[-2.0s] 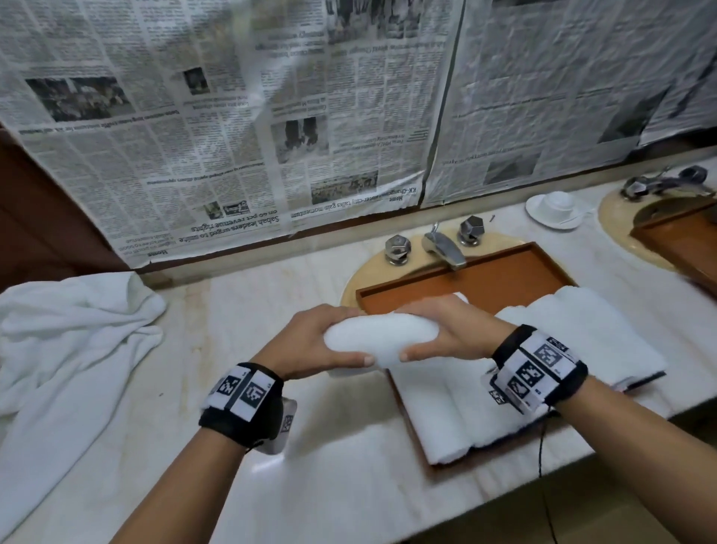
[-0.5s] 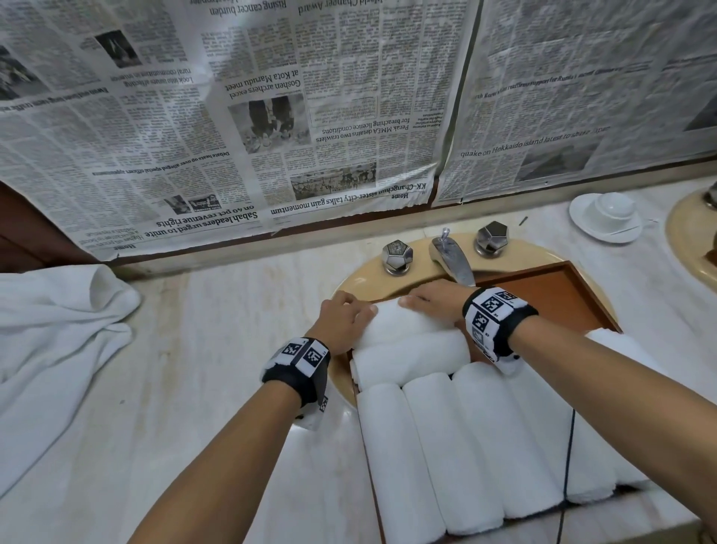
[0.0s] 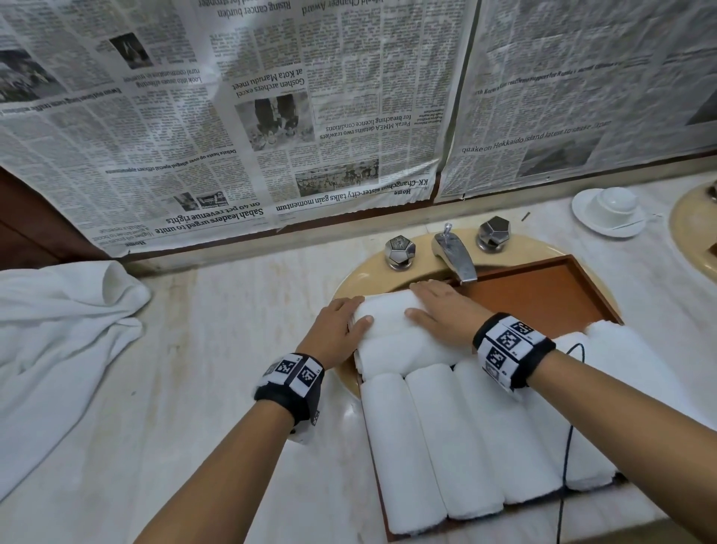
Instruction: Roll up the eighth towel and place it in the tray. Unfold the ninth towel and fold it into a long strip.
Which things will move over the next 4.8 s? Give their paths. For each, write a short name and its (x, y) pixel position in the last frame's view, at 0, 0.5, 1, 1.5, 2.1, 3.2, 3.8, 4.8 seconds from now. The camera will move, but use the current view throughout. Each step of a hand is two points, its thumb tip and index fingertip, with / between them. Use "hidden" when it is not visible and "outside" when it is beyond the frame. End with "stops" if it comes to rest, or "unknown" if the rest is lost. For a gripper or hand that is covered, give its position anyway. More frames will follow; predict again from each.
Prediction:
rolled white towel: (390, 312) (398, 308) (400, 311) (398, 312) (395, 308) (407, 304) stops
white hand towel: (54, 353) (54, 353) (54, 353) (54, 353) (54, 353) (54, 353) (69, 358) (94, 341)
left hand: (367, 316)/(361, 298) (370, 314)/(356, 312) (358, 302)/(349, 324) (354, 303)/(345, 319) (366, 323)/(350, 305) (51, 428)/(39, 393) (3, 370)/outside (21, 332)/(30, 325)
right hand: (410, 309)/(413, 284) (426, 302)/(437, 285) (422, 286)/(438, 298) (425, 287)/(435, 284) (416, 325)/(436, 284) (65, 432)/(106, 363) (43, 342)/(64, 305) (64, 315)/(63, 308)

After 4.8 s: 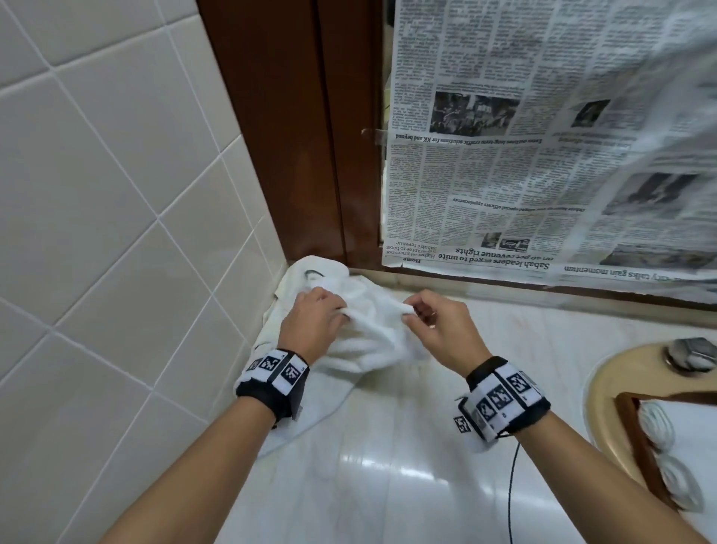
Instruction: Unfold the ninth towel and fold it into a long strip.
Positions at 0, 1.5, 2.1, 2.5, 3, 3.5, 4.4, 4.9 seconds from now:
white hand towel: (361, 337) (432, 518) (416, 540) outside outside outside outside outside
left hand: (342, 314)/(345, 310) (411, 433)/(401, 414) (371, 488)/(362, 467) outside outside outside outside (321, 434)/(326, 429)
right hand: (405, 317)/(407, 310) (537, 519)/(539, 503) (504, 535)/(508, 543) outside outside unknown

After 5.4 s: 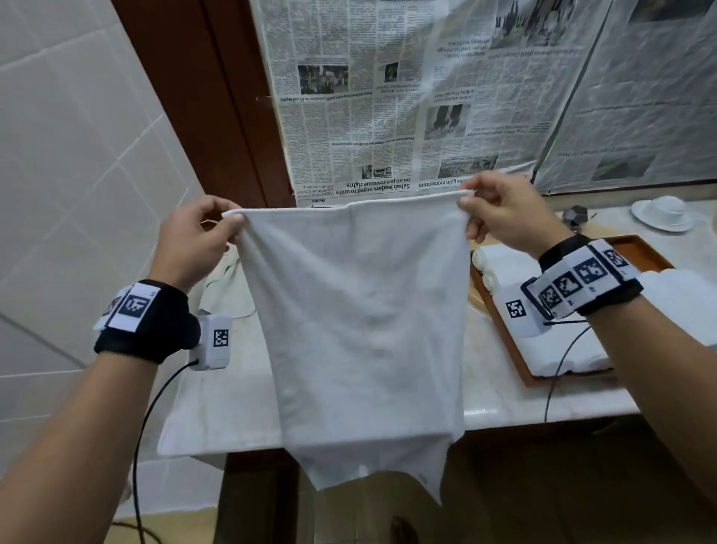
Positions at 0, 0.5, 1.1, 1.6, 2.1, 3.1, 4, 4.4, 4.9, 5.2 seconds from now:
white hand towel: (364, 337) (374, 385) (416, 427) (401, 408) (391, 376) (369, 300) (370, 329) (373, 328) (405, 312) (393, 307)
left hand: (238, 213)/(241, 215) (230, 260)/(237, 265) (237, 300)/(243, 301) (254, 290)/(257, 293) (262, 241)/(263, 245) (299, 228)/(302, 227) (340, 280)/(329, 266) (356, 259)/(347, 251) (427, 244)/(413, 242) (419, 239)/(417, 240)
right hand: (463, 198)/(462, 197) (519, 257)/(522, 259) (565, 285)/(561, 286) (534, 272)/(530, 272) (523, 232)/(522, 236) (428, 216)/(424, 215) (387, 277)/(394, 260) (425, 286)/(433, 279) (440, 299)/(442, 299) (442, 296)/(444, 294)

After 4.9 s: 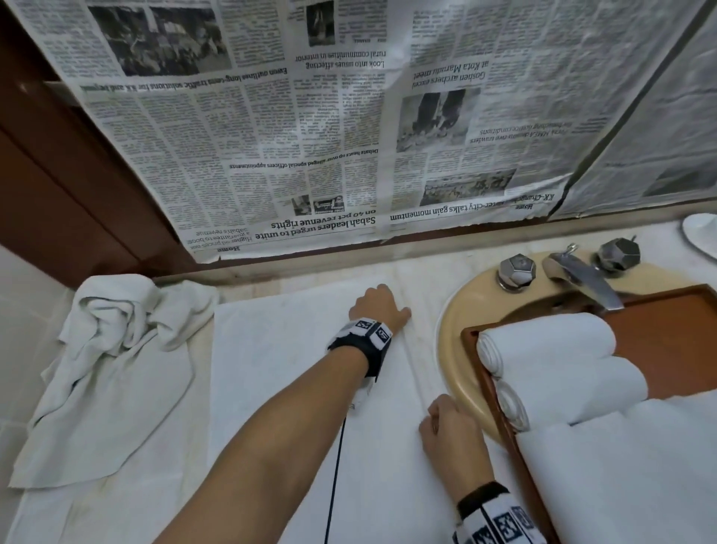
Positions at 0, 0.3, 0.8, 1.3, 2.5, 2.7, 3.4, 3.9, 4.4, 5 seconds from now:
white hand towel: (375, 437) (354, 441) (252, 478) (261, 422) (326, 494) (336, 508) (306, 530) outside (297, 534) (335, 461)
left hand: (405, 307)/(384, 300) (393, 304)/(390, 308) (251, 312)/(248, 319) (207, 345)/(217, 325) (309, 388)/(285, 392) (304, 409)/(289, 418) (264, 423)/(260, 427) (254, 445)/(252, 442) (264, 440)/(272, 401) (282, 344)/(283, 315)
right hand: (429, 418)/(433, 423) (433, 421)/(436, 422) (268, 435)/(272, 438) (229, 467)/(231, 468) (350, 519)/(379, 493) outside/(387, 543) outside outside (310, 455)/(314, 412) (333, 351)/(335, 317)

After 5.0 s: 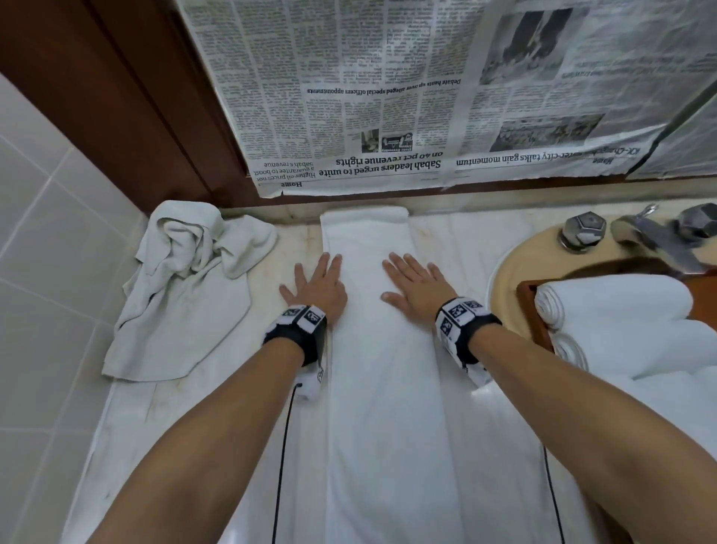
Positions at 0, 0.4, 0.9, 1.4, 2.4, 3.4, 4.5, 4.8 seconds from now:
white hand towel: (381, 393) (379, 402) (376, 435) (382, 454) (400, 477) (395, 443) (382, 380) (384, 363)
left hand: (336, 281)/(337, 256) (346, 390)/(339, 370) (353, 515)/(337, 502) outside outside (360, 518)/(346, 466) (339, 320)/(331, 292) (365, 285)/(360, 260)
right hand: (385, 293)/(387, 262) (384, 452)/(394, 431) outside/(381, 530) outside outside (420, 526)/(419, 459) (405, 307)/(405, 279) (373, 286)/(370, 261)

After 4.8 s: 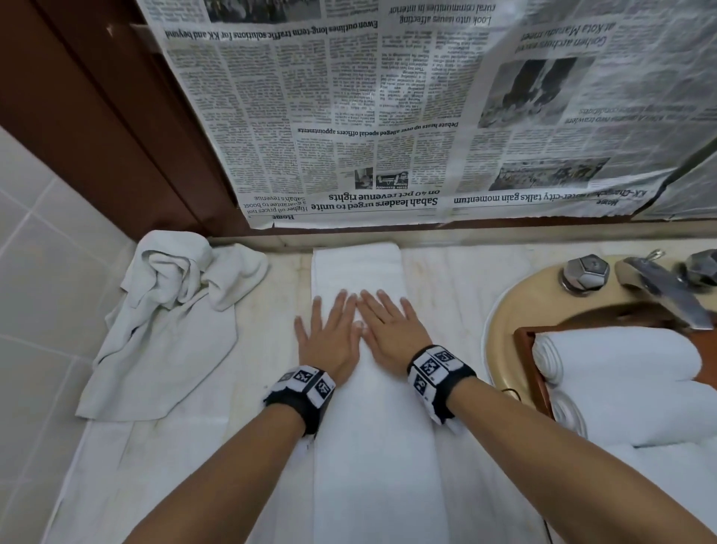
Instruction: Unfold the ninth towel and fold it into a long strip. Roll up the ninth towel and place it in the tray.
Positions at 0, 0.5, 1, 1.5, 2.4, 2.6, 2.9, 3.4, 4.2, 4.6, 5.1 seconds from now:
white hand towel: (372, 409) (372, 393) (373, 411) (372, 447) (369, 432) (370, 424) (370, 428) (367, 456) (371, 460) stops
left hand: (355, 322)/(352, 295) (353, 301)/(353, 276) (337, 336)/(330, 307) (353, 363)/(346, 330) (354, 388)/(346, 350) (352, 403)/(343, 363) (353, 528)/(345, 463) outside outside outside outside
right hand: (364, 325)/(362, 296) (362, 295)/(362, 269) (395, 326)/(403, 299) (375, 377)/(385, 342) (372, 400)/(380, 360) (377, 396)/(379, 357) (398, 540)/(393, 488) outside outside outside outside

